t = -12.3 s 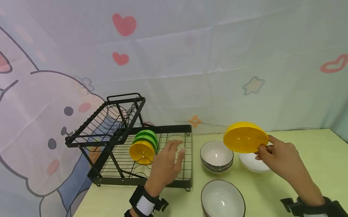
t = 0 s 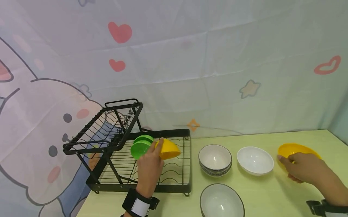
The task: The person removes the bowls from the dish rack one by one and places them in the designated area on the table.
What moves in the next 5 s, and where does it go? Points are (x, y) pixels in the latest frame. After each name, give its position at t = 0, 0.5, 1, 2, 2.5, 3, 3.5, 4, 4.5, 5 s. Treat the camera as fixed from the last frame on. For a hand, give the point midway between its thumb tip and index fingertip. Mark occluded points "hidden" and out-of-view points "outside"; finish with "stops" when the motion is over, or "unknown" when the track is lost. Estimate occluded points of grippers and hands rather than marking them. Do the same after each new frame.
yellow plastic bowl: (169, 149) (172, 149) (178, 150) (182, 148) (188, 146) (199, 144) (211, 142) (215, 143) (218, 146) (221, 148)
left hand: (167, 144) (170, 144) (173, 145) (178, 143) (184, 140) (193, 137) (201, 138) (205, 138) (207, 140) (210, 142)
right hand: (280, 159) (274, 159) (268, 159) (264, 159) (261, 160) (257, 160) (253, 160) (246, 158) (235, 157) (231, 156)

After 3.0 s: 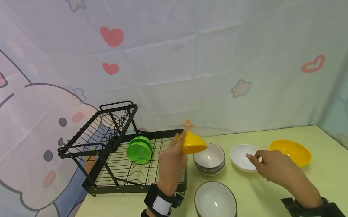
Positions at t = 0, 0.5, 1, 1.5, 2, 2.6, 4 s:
yellow plastic bowl: (193, 143) (204, 141) (208, 142) (211, 144) (214, 146) (217, 149) (223, 146)
left hand: (187, 137) (195, 137) (199, 137) (201, 139) (203, 141) (206, 143) (208, 139)
right hand: (249, 157) (245, 157) (238, 155) (227, 155) (224, 154) (227, 151) (237, 153)

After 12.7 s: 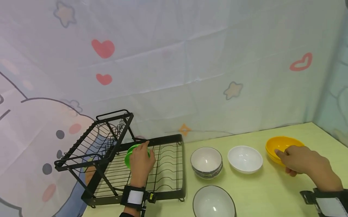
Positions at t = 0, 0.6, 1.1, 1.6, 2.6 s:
left hand: (157, 142) (151, 140) (148, 140) (145, 141) (145, 145)

